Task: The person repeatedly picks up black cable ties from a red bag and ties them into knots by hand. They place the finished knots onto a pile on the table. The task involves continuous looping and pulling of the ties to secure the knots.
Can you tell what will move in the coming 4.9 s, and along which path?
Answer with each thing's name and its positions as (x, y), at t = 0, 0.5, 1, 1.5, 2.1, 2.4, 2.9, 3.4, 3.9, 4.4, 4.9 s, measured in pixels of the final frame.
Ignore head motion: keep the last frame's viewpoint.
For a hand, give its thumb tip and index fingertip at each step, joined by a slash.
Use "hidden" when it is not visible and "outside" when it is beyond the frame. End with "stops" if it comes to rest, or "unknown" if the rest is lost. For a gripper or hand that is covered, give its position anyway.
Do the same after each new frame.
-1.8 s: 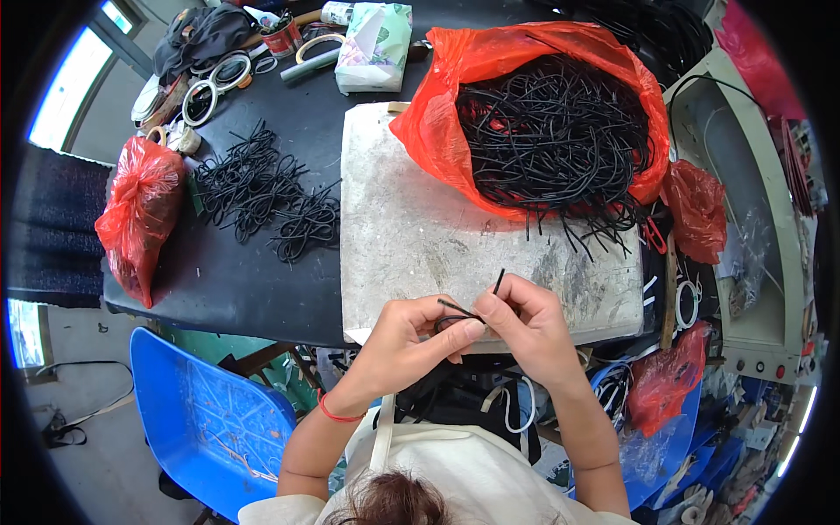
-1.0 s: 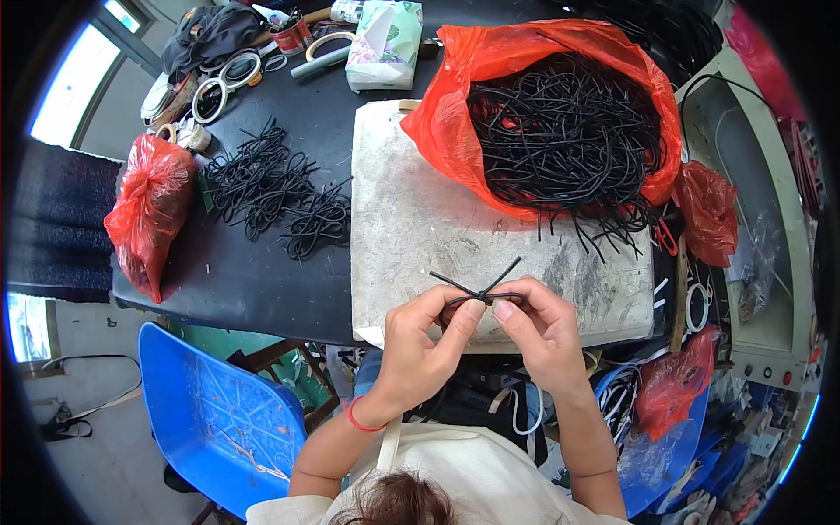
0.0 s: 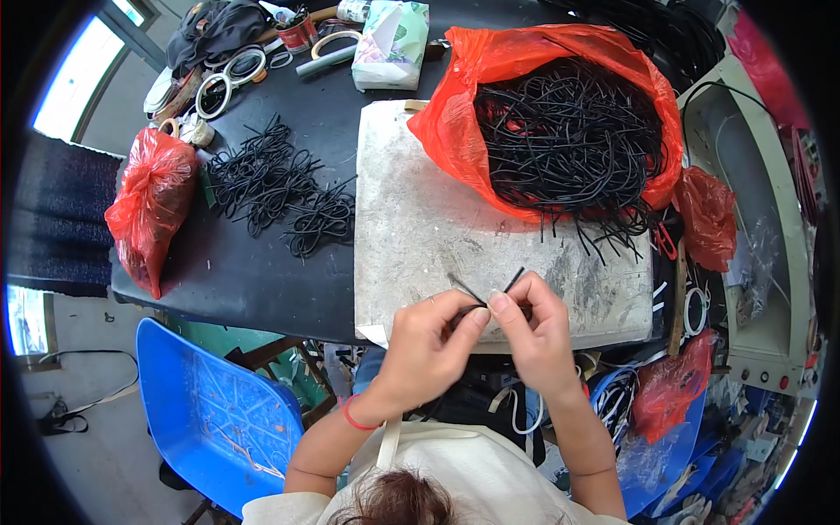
black cable tie: (487, 304) (500, 289) (505, 285) (506, 285) hidden hidden hidden hidden hidden hidden hidden
black cable tie: hidden hidden hidden hidden hidden hidden (515, 280) (470, 276) (469, 291) (490, 305) (474, 287)
left hand: (482, 314)/(477, 312) (443, 301)/(436, 289) (494, 304)/(496, 290) (497, 294)/(500, 283) (389, 249)/(394, 224) (503, 272)/(518, 244) (468, 305)/(478, 290) (468, 284)/(479, 280) (462, 289)/(477, 293) (468, 313)/(478, 301) (461, 298)/(467, 280)
right hand: (493, 296)/(503, 312) (549, 286)/(553, 277) (517, 300)/(524, 295) (513, 299)/(524, 297) (525, 209)/(530, 196) (534, 250)/(534, 236) (553, 276)/(563, 259) (495, 298)/(483, 270) (497, 296)/(497, 280) (514, 283)/(510, 269) (478, 333)/(468, 318)

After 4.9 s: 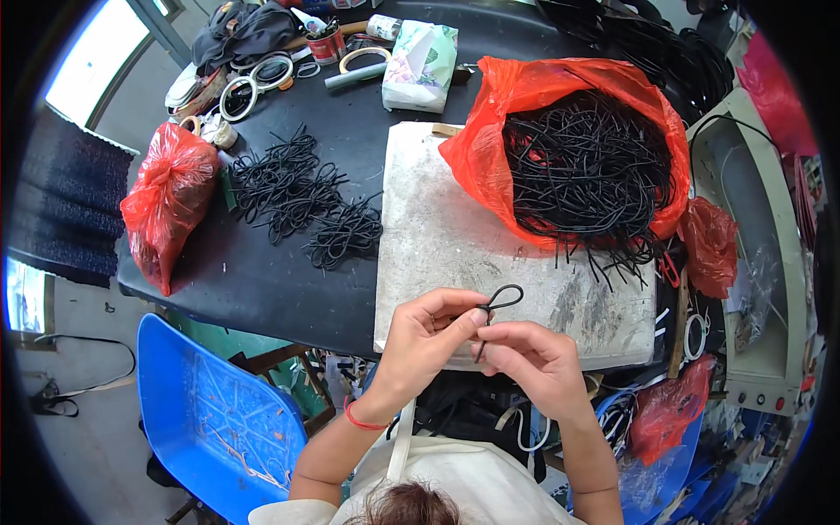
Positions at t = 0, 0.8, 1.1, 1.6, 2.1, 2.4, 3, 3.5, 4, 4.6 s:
black cable tie: (491, 307) (501, 337) (505, 334) (499, 333) (502, 327) (495, 321) (486, 319) (469, 316) (492, 337) (486, 312)
left hand: (478, 317)/(484, 301) (492, 348)/(485, 299) (504, 350)/(501, 332) (498, 346)/(499, 339) (495, 341)/(502, 335) (488, 329)/(490, 328) (479, 318)/(483, 331) (474, 308)/(485, 304) (496, 329)/(506, 335) (481, 314)/(488, 316)
right hand: (494, 351)/(485, 336) (508, 310)/(508, 310) (516, 304)/(514, 307) (509, 316)/(513, 331) (525, 294)/(526, 307) (505, 327)/(504, 325) (497, 339)/(488, 323) (522, 321)/(519, 312) (514, 305)/(497, 315) (527, 292)/(505, 291)

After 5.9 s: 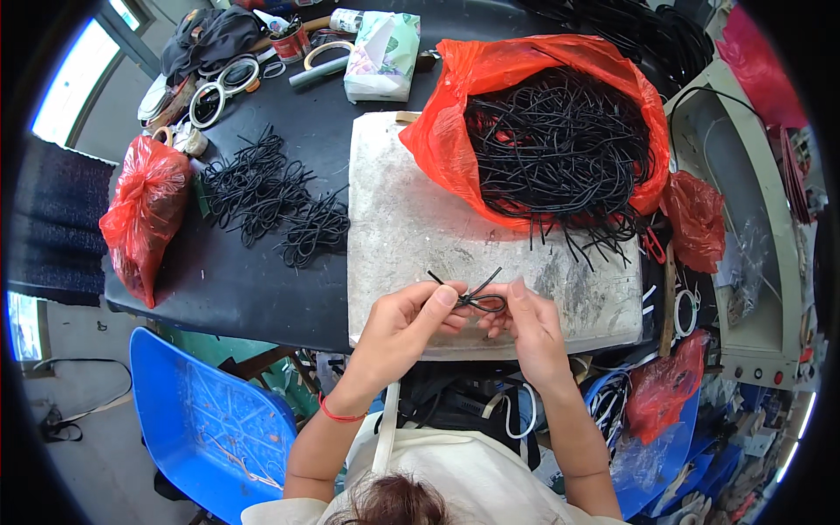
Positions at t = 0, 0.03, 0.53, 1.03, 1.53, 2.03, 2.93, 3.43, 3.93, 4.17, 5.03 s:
black cable tie: (467, 299) (467, 299) (461, 298) (451, 291) hidden hidden hidden hidden hidden hidden hidden
black cable tie: hidden hidden hidden hidden hidden (508, 295) (452, 272) (445, 291) (447, 288) (464, 316) (459, 300)
left hand: (434, 278)/(464, 290) (438, 280)/(465, 290) (450, 303)/(457, 291) (442, 295)/(443, 284) (395, 256)/(387, 227) (467, 308)/(474, 304) (455, 287)/(461, 283) (443, 289)/(450, 294) (445, 298)/(448, 299) (445, 325)/(454, 312) (448, 309)/(454, 295)
right hand: (519, 279)/(478, 294) (517, 279)/(478, 294) (474, 306)/(469, 301) (453, 309)/(453, 296) (532, 229)/(535, 216) (545, 290)/(550, 274) (478, 299)/(474, 279) (479, 298)/(481, 286) (486, 303)/(484, 287) (481, 303)/(479, 296) (475, 328)/(461, 317)

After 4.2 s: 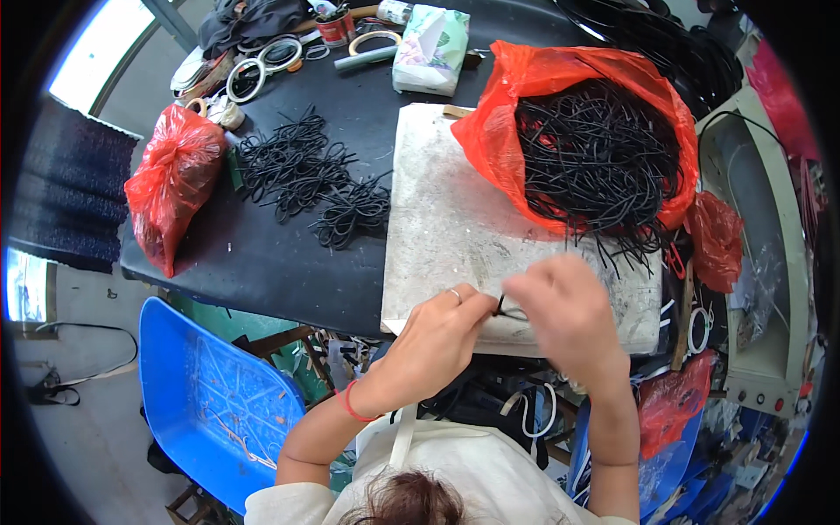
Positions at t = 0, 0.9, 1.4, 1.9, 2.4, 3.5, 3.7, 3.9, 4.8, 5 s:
black cable tie: (501, 310) (499, 294) (507, 290) (508, 321) (518, 309) (525, 303) (509, 288) stops
left hand: (481, 317)/(490, 305) (487, 301)/(493, 289) (496, 303)/(496, 290) (504, 333)/(504, 316) (512, 331)/(515, 319) (520, 320)/(519, 311) (504, 303)/(504, 299) (502, 297)/(501, 299) (504, 296)/(507, 305) (502, 302)/(503, 314)
right hand: (521, 298)/(520, 290) (512, 322)/(500, 310) (506, 300)/(513, 293) (513, 283)/(516, 290) (536, 273)/(535, 282) (538, 264)/(538, 290) (540, 281)/(535, 284) (527, 299)/(522, 296) (517, 310)/(512, 299) (531, 303)/(521, 293)

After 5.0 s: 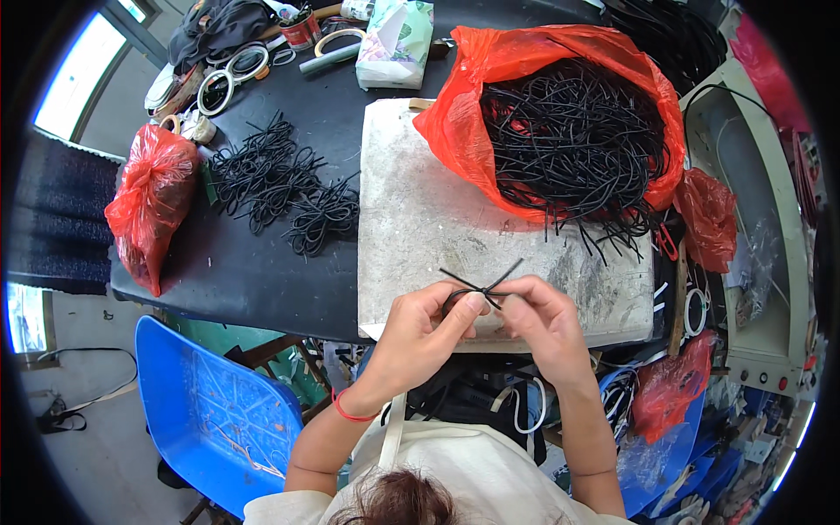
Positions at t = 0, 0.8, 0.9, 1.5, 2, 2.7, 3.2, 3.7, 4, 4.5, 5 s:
black cable tie: (482, 290) (491, 288) (493, 285) (500, 282) (498, 283) (494, 316) (510, 317) (501, 310) (491, 298) (485, 294) (485, 294)
left hand: (475, 300)/(479, 311) (451, 291)/(448, 275) (417, 286)/(417, 267) (487, 296)/(494, 280) (485, 308)/(487, 293) (486, 304)/(501, 302) (499, 326)/(504, 307) (490, 321)/(492, 308) (486, 304)/(485, 301) (407, 263)/(465, 286) (461, 295)/(468, 292)
right hand: (506, 300)/(495, 289) (517, 280)/(523, 277) (536, 279)/(541, 270) (506, 301)/(514, 293) (512, 298)/(522, 293) (518, 286)/(502, 278) (519, 298)/(514, 294) (530, 284)/(525, 296) (498, 301)/(507, 303) (558, 260)/(498, 277) (499, 295)/(497, 282)

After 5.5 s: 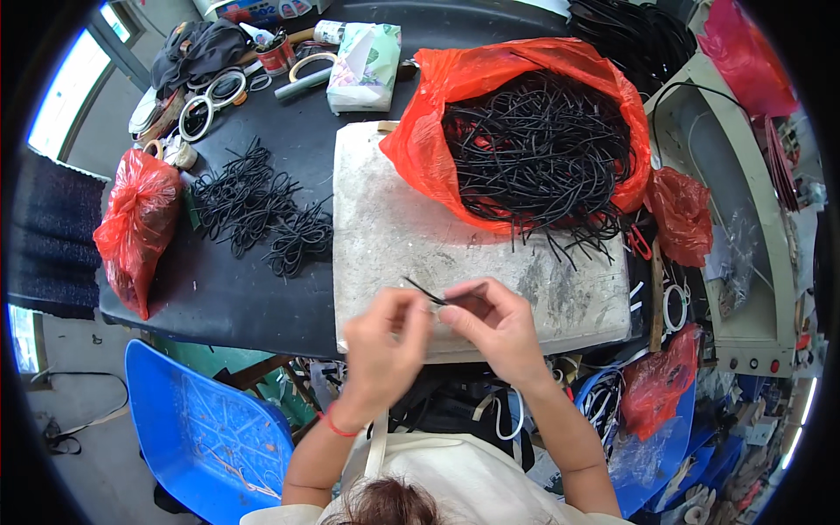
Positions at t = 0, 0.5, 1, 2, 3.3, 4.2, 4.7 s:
black cable tie: (442, 301) (326, 247) stops
black cable tie: hidden (485, 259) (486, 297) (449, 285) (467, 312) (454, 298) (468, 330)
left hand: (411, 298)/(411, 301) (419, 290)/(431, 268) (442, 326)/(445, 316) (442, 298)/(450, 291) (447, 327)/(457, 312) (446, 316)/(436, 292) (460, 347)/(458, 279)
right hand: (454, 303)/(456, 293) (508, 276)/(509, 266) (520, 295)/(519, 277) (465, 307)/(459, 288) (487, 300)/(482, 291) (457, 314)/(465, 311) (472, 292)/(473, 298)

